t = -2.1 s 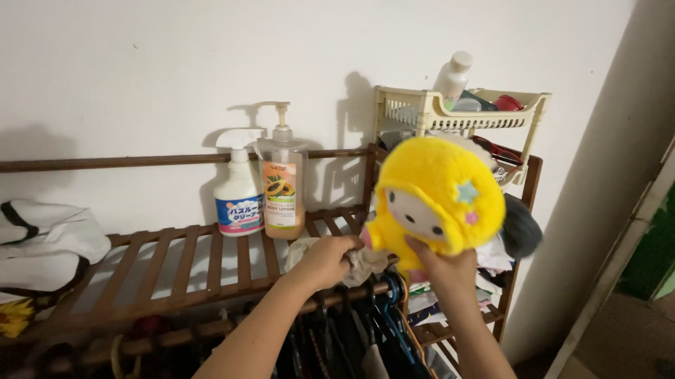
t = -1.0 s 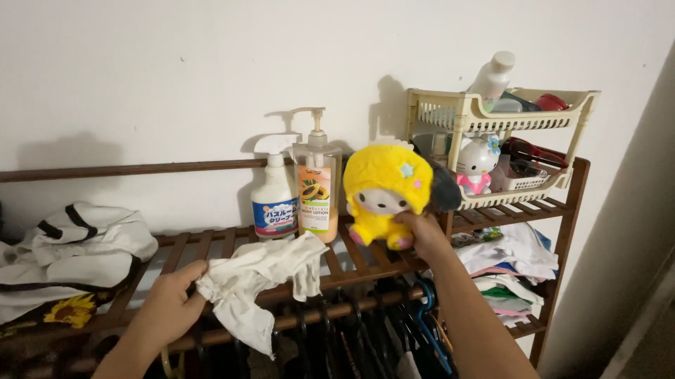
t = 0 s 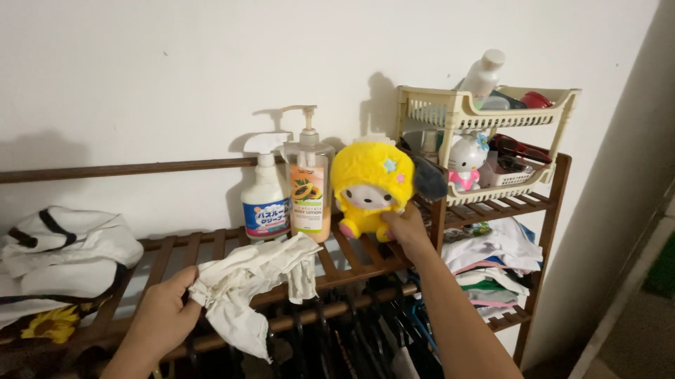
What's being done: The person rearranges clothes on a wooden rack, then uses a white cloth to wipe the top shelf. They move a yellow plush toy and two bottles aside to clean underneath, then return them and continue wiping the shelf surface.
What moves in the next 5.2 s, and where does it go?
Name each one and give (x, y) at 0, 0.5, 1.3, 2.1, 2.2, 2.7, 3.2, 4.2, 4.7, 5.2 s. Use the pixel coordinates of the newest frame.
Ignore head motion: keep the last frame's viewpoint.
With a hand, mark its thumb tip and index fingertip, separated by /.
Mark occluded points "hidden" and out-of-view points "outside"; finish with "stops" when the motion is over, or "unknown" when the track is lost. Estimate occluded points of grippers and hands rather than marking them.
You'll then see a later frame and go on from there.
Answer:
yellow plush toy: (372, 189) (356, 193) (330, 198) stops
papaya lotion pump bottle: (309, 191) (309, 191) (308, 188) (367, 205) (380, 209) (379, 226) (381, 228) (367, 214) (311, 193) (313, 186)
white wiping cloth: (250, 280) (252, 285) (245, 286) (298, 271) (313, 271) (326, 236) (288, 231) (328, 267) (226, 266) (225, 266)
left hand: (196, 297)/(206, 295) (198, 296)/(210, 287) (198, 297)/(215, 287) (287, 303)/(306, 276) (303, 294)/(318, 268) (315, 245)/(330, 235) (317, 225)/(322, 227) (313, 275)/(327, 272) (198, 282)/(217, 273) (197, 285)/(214, 273)
right hand: (383, 211)/(387, 200) (372, 234)/(383, 227) (293, 218)/(331, 192) (345, 238)/(385, 207) (356, 245)/(398, 212) (355, 259)/(392, 230) (357, 259)/(392, 230) (340, 247)/(384, 216) (294, 231)/(334, 199) (293, 216)/(335, 204)

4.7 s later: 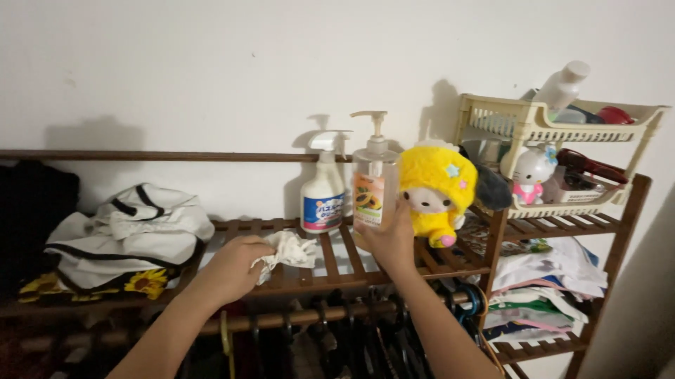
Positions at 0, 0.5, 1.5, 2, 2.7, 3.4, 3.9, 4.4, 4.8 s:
white spray bottle with blue label: (323, 195) (323, 195) (317, 191) (319, 204) (417, 231) (414, 227) (393, 232) (319, 215) (306, 196)
white wiping cloth: (287, 252) (288, 251) (282, 252) (279, 255) (351, 252) (334, 216) (349, 261) (258, 278) (233, 301)
left hand: (262, 263)/(278, 257) (263, 265)/(277, 257) (257, 272)/(276, 255) (257, 270)/(273, 257) (349, 269)/(352, 257) (328, 223)/(330, 211) (337, 272)/(343, 261) (239, 303)/(253, 286) (212, 329)/(222, 318)
right hand: (352, 226)/(392, 199) (347, 213)/(389, 204) (298, 207)/(338, 165) (294, 221)/(344, 167) (388, 248)/(444, 198) (384, 245)/(444, 196) (365, 251)/(420, 200) (296, 232)/(344, 179) (284, 207)/(332, 168)

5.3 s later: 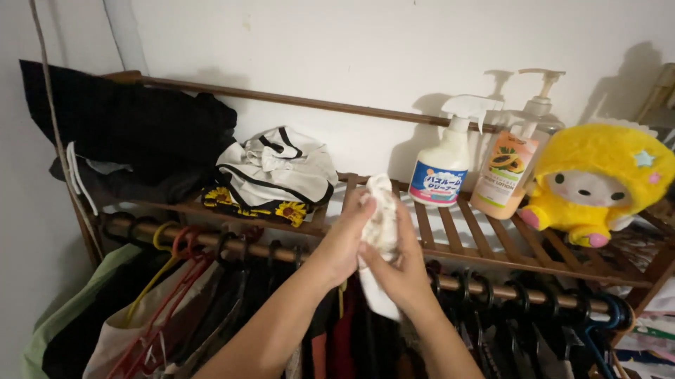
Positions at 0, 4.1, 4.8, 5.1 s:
white wiping cloth: (380, 232) (263, 164) (238, 191) (217, 209)
white and sunflower-print clothes bundle: (274, 175) hidden hidden outside
right hand: (359, 247)/(388, 192) (276, 170)/(270, 160) (255, 196)/(238, 186) (240, 210)/(218, 206)

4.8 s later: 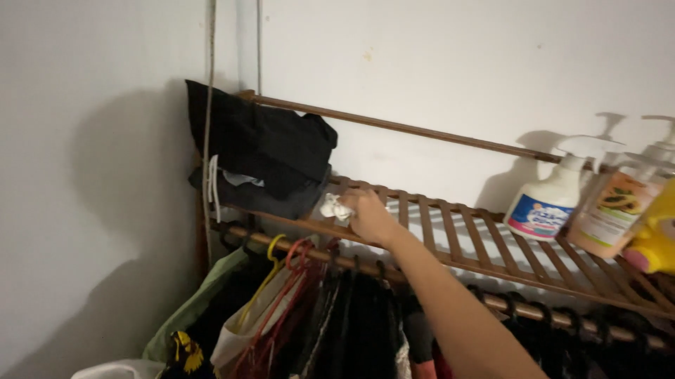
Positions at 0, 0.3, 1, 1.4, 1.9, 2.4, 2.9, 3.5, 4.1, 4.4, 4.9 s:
white wiping cloth: (336, 207) (329, 226) (551, 311) (598, 344) (532, 322) (479, 329) (549, 374) (584, 365) (468, 318) (398, 265) (357, 164)
white and sunflower-print clothes bundle: hidden (176, 336) (381, 174) (371, 192) (391, 196) (403, 201) (385, 193) (467, 221) stops
stack of folded black clothes: (264, 155) (264, 155) (264, 155) (264, 155) (264, 155) (264, 155) (264, 155) (264, 155) (264, 155) (268, 155) (270, 141)
right hand: (353, 214)/(336, 203) (351, 229)/(329, 223) (551, 316)/(551, 284) (597, 355)/(609, 328) (532, 332)/(537, 315) (479, 337)/(487, 311) outside/(558, 359) (587, 378)/(592, 354) (461, 330)/(463, 295) (400, 268)/(405, 238) (363, 179)/(363, 160)

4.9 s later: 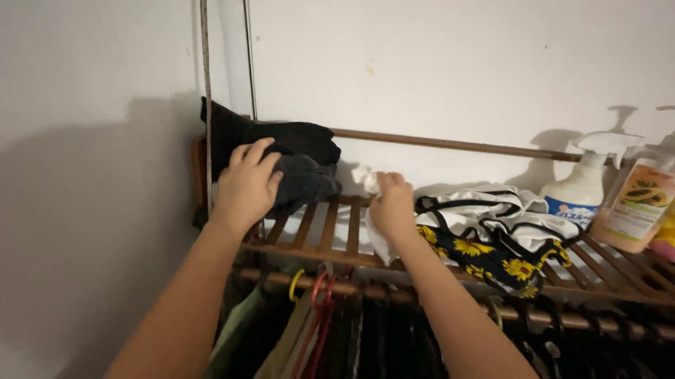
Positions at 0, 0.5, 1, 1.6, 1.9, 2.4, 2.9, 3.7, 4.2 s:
white wiping cloth: (368, 182) (351, 195) (329, 225) (345, 273) (417, 275) (479, 295) (277, 209) (263, 195) (258, 189)
stack of folded black clothes: (276, 168) (275, 163) (278, 161) (275, 175) (286, 179) (400, 200) (381, 204) stops
left hand: (280, 177)/(278, 161) (273, 155)/(267, 142) (276, 159)/(271, 146) (288, 224)/(294, 204) (304, 216)/(309, 193) (415, 237)/(424, 230) (273, 282)/(275, 268) (224, 302)/(209, 264) (230, 323)/(217, 288)
right hand: (376, 197)/(374, 177) (338, 205)/(336, 194) (334, 237)/(321, 230) (369, 290)/(340, 257) (429, 286)/(426, 254) (478, 290)/(486, 255) (301, 231)/(280, 194) (278, 193)/(270, 198) (270, 192)/(265, 193)

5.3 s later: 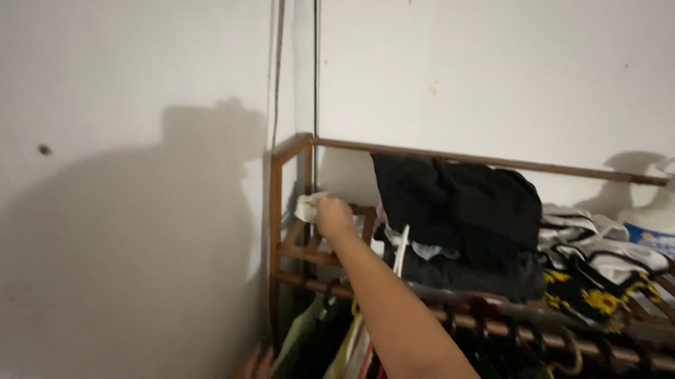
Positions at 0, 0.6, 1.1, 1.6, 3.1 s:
white wiping cloth: (308, 207) (337, 193) (327, 215) (344, 208) (382, 276)
stack of folded black clothes: (461, 226) (461, 226) (461, 226) (461, 226) (361, 179)
right hand: (329, 214)/(324, 217) (341, 195)/(351, 193) (337, 226)/(345, 203) (347, 225)/(355, 195) (388, 266)/(408, 226)

